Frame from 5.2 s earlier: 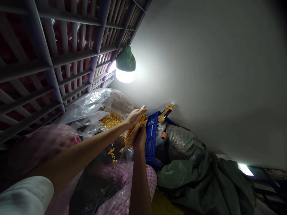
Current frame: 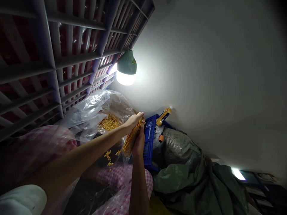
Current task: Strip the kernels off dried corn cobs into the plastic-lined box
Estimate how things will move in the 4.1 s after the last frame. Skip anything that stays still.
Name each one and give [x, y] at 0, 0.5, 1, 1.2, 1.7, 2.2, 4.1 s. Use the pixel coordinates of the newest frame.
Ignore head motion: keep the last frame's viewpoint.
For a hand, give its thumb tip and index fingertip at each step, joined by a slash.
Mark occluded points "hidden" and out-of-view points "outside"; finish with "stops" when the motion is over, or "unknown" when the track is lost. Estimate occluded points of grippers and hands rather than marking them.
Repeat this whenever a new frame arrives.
dried corn cob: [132, 136] [132, 126] [133, 128] [131, 130] [131, 131] [131, 132] [119, 126]
left hand: [145, 112]/[144, 120] [141, 100]/[139, 107] [141, 108]/[138, 109] [139, 107]/[136, 109] [140, 108]/[137, 110] [140, 110]/[137, 111] [129, 99]/[126, 100]
right hand: [142, 126]/[136, 122] [141, 122]/[136, 118] [133, 139]/[130, 143] [133, 139]/[128, 145] [133, 138]/[127, 142] [134, 139]/[126, 144] unknown

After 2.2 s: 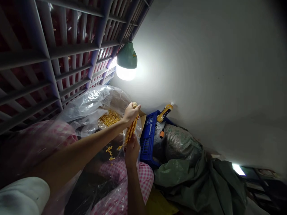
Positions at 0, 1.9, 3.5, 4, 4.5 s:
dried corn cob: [131, 127] [119, 121] [122, 114] [122, 121] [123, 129]
clear plastic liner bag: [100, 130] hidden [122, 145] [110, 142] [110, 142]
left hand: [141, 105]/[138, 107] [129, 93]/[126, 94] [128, 91]/[129, 93] unknown

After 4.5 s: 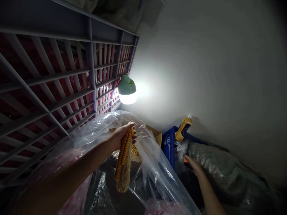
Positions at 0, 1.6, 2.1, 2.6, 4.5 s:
dried corn cob: [125, 159] [122, 158] [123, 156] [125, 158] [135, 154]
orange-handled screwdriver: [187, 162] outside [153, 213] [151, 210] outside
left hand: [135, 123]/[135, 128] [130, 123]/[128, 126] [129, 124]/[129, 127] [128, 122]/[128, 128] [138, 137]/[142, 150]
right hand: [185, 156]/[186, 157] [143, 193]/[147, 186] unknown

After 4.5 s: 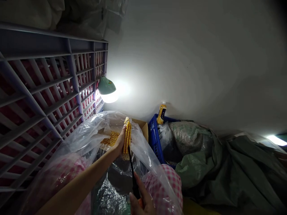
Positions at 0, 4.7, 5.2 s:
orange-handled screwdriver: [135, 188] [142, 177] hidden
left hand: [127, 126]/[132, 134] [127, 130]/[132, 138] [127, 130]/[133, 140]
right hand: [132, 191]/[134, 175] [141, 173]/[140, 163] unknown

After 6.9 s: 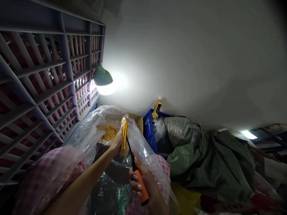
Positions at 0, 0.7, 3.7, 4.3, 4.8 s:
orange-handled screwdriver: [135, 168] [131, 166] [134, 158] [130, 156] [131, 154]
right hand: [131, 158]/[130, 153] [130, 158]/[129, 151] [133, 149]/[127, 147] [126, 151]/[126, 145] [126, 149]/[127, 144]

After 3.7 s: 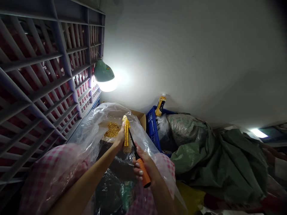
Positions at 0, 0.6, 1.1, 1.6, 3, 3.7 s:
orange-handled screwdriver: [138, 157] [133, 154] [134, 153] [134, 152] [136, 148] [134, 174]
right hand: [136, 147]/[131, 145] [129, 150]/[129, 143] [129, 148]/[130, 142] [129, 148]/[129, 141] [134, 138]/[128, 141] [132, 175]/[131, 162]

